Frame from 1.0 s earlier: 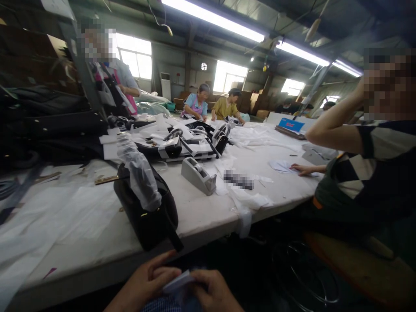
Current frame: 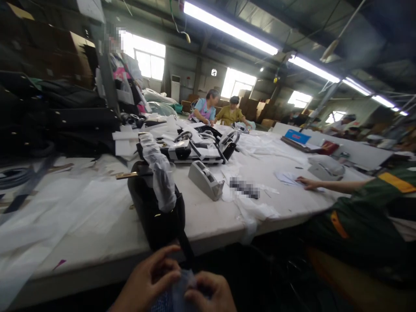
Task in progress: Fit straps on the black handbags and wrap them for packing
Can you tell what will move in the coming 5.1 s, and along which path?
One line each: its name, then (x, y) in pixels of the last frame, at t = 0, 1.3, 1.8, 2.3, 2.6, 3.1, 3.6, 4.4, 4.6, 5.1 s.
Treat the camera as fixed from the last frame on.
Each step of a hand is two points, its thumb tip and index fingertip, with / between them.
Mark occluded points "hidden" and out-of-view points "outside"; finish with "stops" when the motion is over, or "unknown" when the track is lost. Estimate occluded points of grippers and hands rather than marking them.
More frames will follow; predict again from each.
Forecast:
black handbag with wrapped handle: (157, 206) (157, 202) (159, 197) (157, 199) (156, 200) (158, 200) (155, 193) (151, 190) (151, 191) (145, 195)
translucent plastic strap sleeve: (182, 290) hidden (152, 307) (153, 303) (164, 271) (176, 258) (171, 246) (165, 244) (164, 242) (146, 257)
right hand: (184, 296)/(184, 297) (179, 234)/(182, 242) (163, 242)/(165, 249) (161, 252)/(161, 258) (172, 239)/(166, 232) (175, 234)/(174, 245) (169, 217)/(168, 220) (166, 217)/(163, 218) (164, 215)/(164, 218) (148, 219)/(151, 229)

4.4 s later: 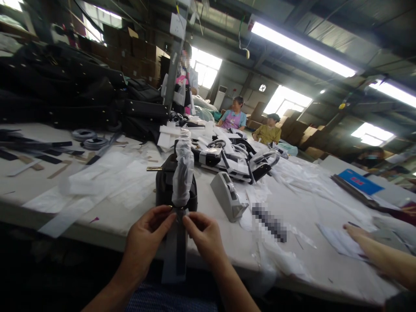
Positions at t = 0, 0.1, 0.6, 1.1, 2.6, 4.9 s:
black handbag with wrapped handle: (176, 186) (176, 186) (168, 189) (169, 188) (168, 189) hidden
translucent plastic strap sleeve: (176, 247) (175, 245) (156, 251) (147, 257) (145, 248) hidden
left hand: (176, 214)/(171, 208) (175, 212)/(170, 207) (164, 220)/(166, 219) (162, 219)/(163, 216) (142, 241)/(146, 236) unknown
right hand: (184, 219)/(180, 219) (183, 217)/(181, 219) (169, 215)/(168, 225) (170, 216)/(165, 228) (167, 212)/(162, 235) (248, 193)/(245, 198)

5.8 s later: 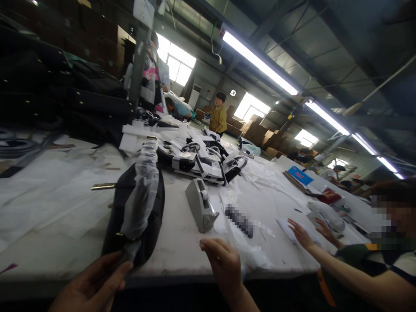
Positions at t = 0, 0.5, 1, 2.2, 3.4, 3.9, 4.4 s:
black handbag with wrapped handle: hidden (127, 213) (122, 210) (129, 213) (125, 220) (130, 221) (157, 209)
translucent plastic strap sleeve: hidden (106, 275) (102, 278) (112, 287) (119, 300) (135, 292) hidden
piece of clear tape: (202, 244) (123, 258) (123, 252) (130, 253) hidden hidden hidden
right hand: (203, 248)/(199, 245) (125, 257)/(127, 268) (122, 248)/(132, 263) (126, 259)/(134, 256) (136, 264)/(138, 252) (131, 243)/(149, 207) (182, 222)/(173, 219)

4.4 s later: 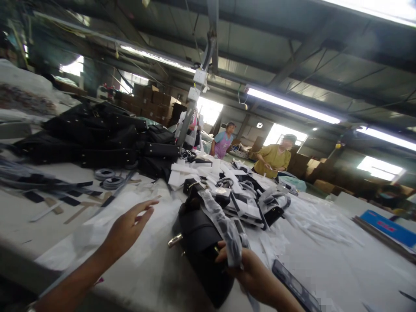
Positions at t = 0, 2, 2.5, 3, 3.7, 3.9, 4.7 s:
black handbag with wrapped handle: (205, 247) hidden hidden hidden (191, 245) (190, 246) (187, 243)
translucent plastic strap sleeve: hidden (277, 254) (272, 265) (219, 287) outside outside outside
right hand: (229, 268)/(219, 262) (268, 265)/(271, 264) (272, 262)/(273, 261) (230, 301)/(229, 305) (190, 290)/(184, 303) (176, 302)/outside (165, 305)/(162, 307)

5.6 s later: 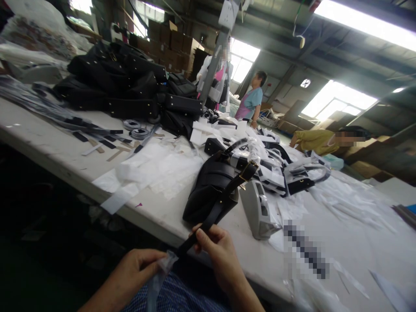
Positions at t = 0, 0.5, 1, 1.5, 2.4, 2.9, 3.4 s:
translucent plastic strap sleeve: (158, 282) (163, 281) (177, 273) (195, 243) (198, 232) stops
left hand: (172, 259)/(171, 273) (171, 271)/(170, 281) (188, 249)/(192, 247) (205, 225)/(202, 223) (206, 220)/(201, 217) (188, 215)/(190, 217) (210, 203)/(207, 205)
right hand: (196, 230)/(192, 231) (196, 231)/(192, 232) (193, 232)/(190, 237) (205, 235)/(201, 234) (212, 211)/(208, 221) (212, 210)/(208, 221) (214, 205)/(204, 217)

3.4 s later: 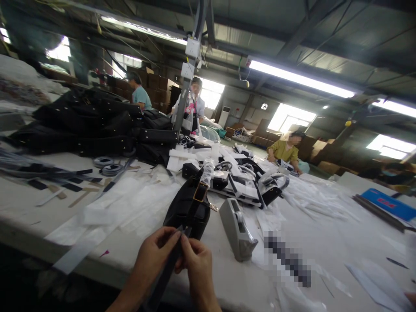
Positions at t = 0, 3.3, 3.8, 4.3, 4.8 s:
black handbag with wrapped handle: (187, 212) (178, 220) (178, 217) (178, 215) (178, 212)
translucent plastic strap sleeve: (166, 270) (158, 244) stops
piece of clear tape: hidden hidden hidden (253, 249) (169, 229)
left hand: (179, 232)/(179, 235) (162, 246)/(158, 236) unknown
right hand: (183, 233)/(176, 249) (249, 228)/(247, 232) (258, 243)/(254, 249) (250, 247)/(248, 253) (167, 230)/(167, 240)

